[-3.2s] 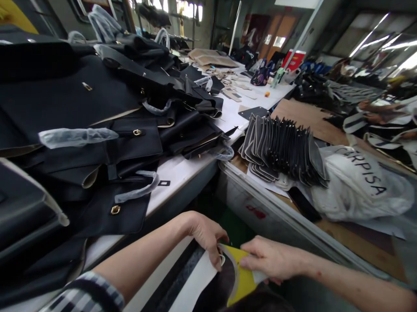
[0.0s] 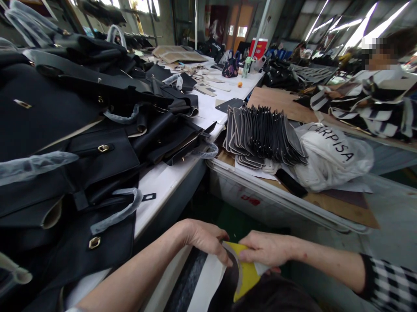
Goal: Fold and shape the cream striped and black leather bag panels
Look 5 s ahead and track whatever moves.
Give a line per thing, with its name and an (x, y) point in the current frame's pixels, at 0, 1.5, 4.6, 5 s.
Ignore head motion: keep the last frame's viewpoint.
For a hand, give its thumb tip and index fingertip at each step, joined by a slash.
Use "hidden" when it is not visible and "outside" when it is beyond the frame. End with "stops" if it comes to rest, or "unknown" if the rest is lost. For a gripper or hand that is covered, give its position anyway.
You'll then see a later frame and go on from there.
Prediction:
yellow curved scraper tool: (248, 269) (233, 282) (184, 223) (190, 220)
cream and black striped bag: (194, 282) (192, 276) (185, 292) (189, 272)
left hand: (232, 272)/(230, 242) (213, 267)/(231, 244) (174, 237)/(183, 237) (176, 241)/(184, 240)
right hand: (240, 258)/(251, 267) (224, 265)/(228, 280) (176, 230)/(176, 244) unknown

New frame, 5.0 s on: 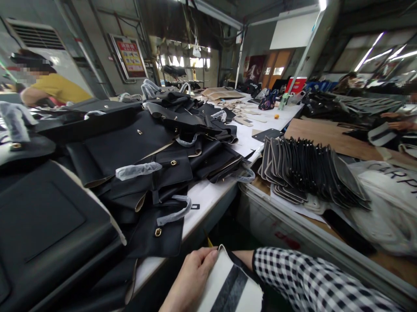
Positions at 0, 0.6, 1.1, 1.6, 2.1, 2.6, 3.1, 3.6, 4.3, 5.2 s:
yellow curved scraper tool: (229, 237) (236, 235) (242, 234) (232, 237) (230, 243) (232, 245) (236, 255) (241, 267) (231, 252) outside
cream and black striped bag: (229, 288) (232, 290) (231, 291) (231, 288) (232, 283) (234, 283) (234, 289) outside outside outside
left hand: (219, 251)/(223, 255) (217, 254)/(221, 263) (221, 257)/(223, 268) (222, 256)/(211, 239) (220, 254)/(220, 264) (220, 251)/(218, 268) (220, 254)/(221, 268) (220, 255)/(224, 264) (221, 257)/(220, 254) outside

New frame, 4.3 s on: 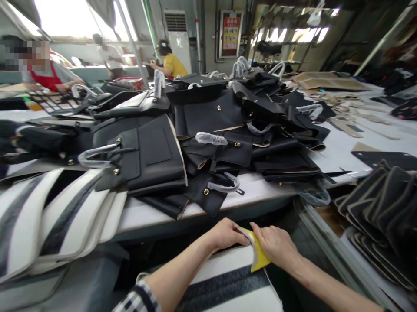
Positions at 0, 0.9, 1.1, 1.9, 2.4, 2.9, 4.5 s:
yellow curved scraper tool: (259, 251) (162, 269) (159, 269) (148, 269) (149, 271) (152, 270) (166, 278)
cream and black striped bag: (225, 286) (182, 297) (176, 297) (184, 283) (159, 297) (162, 298) (149, 311)
left hand: (251, 246)/(251, 244) (146, 285)/(156, 279) (144, 288)/(154, 280) (138, 265)/(147, 264) (132, 292)/(130, 275) (133, 293)/(134, 282) (128, 280)/(145, 269)
right hand: (257, 233)/(253, 231) (139, 255)/(163, 251) (133, 257)/(158, 252) (112, 276)/(144, 257) (112, 281)/(142, 260) (115, 284)/(144, 261) (142, 268)/(165, 265)

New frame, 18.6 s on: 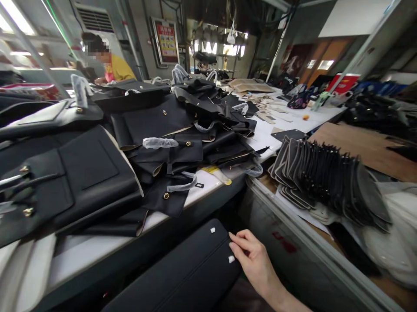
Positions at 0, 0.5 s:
black studded base panel: (179, 276) (175, 283)

